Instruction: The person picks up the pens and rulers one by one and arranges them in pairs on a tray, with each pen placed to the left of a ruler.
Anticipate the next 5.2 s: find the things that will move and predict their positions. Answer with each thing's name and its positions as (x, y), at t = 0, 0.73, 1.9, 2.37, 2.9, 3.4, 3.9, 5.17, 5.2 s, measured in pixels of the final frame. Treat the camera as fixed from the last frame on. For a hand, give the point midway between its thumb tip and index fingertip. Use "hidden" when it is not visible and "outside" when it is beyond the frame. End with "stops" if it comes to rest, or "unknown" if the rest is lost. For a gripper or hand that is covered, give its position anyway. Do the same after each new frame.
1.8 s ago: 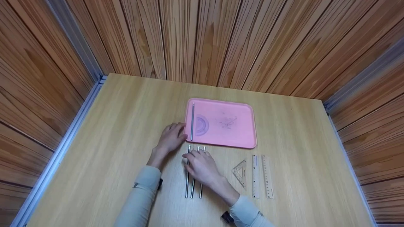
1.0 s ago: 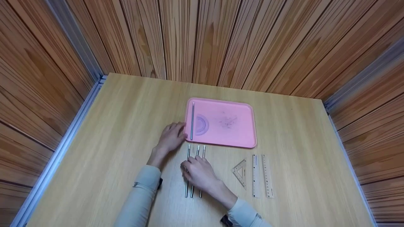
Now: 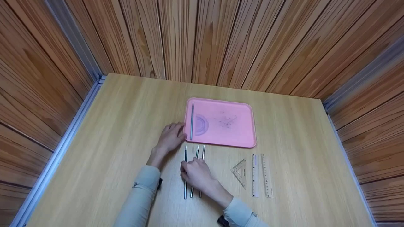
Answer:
dark blue pencil: (186, 172) (185, 172) (187, 167) (189, 165) (192, 159) (197, 150) (200, 145) (212, 133) (212, 132)
right hand: (185, 173) (186, 171) (189, 166) (191, 165) (194, 159) (200, 151) (203, 145) (214, 131) (214, 131)

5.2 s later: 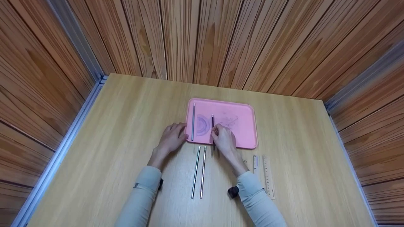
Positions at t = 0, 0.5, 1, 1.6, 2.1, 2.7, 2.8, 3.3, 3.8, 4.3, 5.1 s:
dark blue pencil: (213, 133) (214, 129) (215, 126) stops
right hand: (215, 132) (217, 128) (217, 125) (215, 124) (215, 125) (216, 124) (216, 124) (218, 127) (219, 132) (223, 138) (233, 149)

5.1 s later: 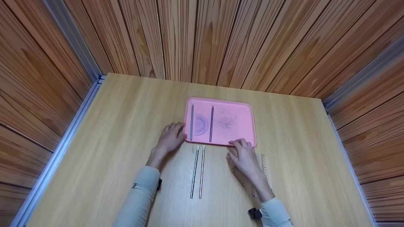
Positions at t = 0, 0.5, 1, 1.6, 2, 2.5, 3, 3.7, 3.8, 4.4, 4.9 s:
right hand: (231, 148) (236, 156) (237, 164) (239, 167) (239, 165) (239, 164) (242, 163) (242, 163) (242, 163) (241, 161) (241, 154)

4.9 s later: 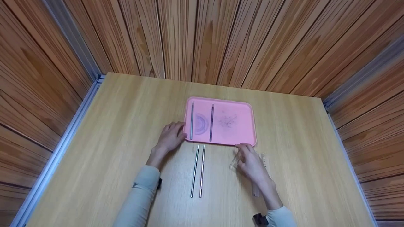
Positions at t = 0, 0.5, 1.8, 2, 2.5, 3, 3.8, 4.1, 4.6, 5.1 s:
clear triangular ruler: (238, 164) (236, 154) (231, 134) (230, 133) (225, 131) (224, 129) (222, 129) stops
right hand: (241, 153) (239, 145) (235, 131) (233, 131) (230, 127) (229, 127) (222, 129) stops

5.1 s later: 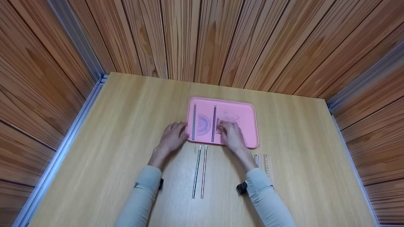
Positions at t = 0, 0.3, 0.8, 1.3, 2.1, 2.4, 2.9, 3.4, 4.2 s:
right hand: (222, 128) (222, 129) (220, 133) (218, 137) (209, 149) (203, 155) (196, 163) (195, 169) (195, 174)

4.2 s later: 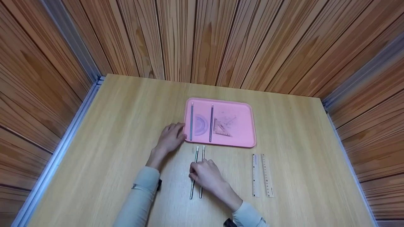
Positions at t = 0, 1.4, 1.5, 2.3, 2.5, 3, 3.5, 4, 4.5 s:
green pencil: (194, 173) (194, 173) (194, 174) (194, 175) (194, 175) (194, 172) (197, 166) (203, 160) (212, 149)
right hand: (194, 174) (194, 174) (194, 174) (194, 175) (193, 175) (193, 173) (198, 166) (204, 160) (213, 149)

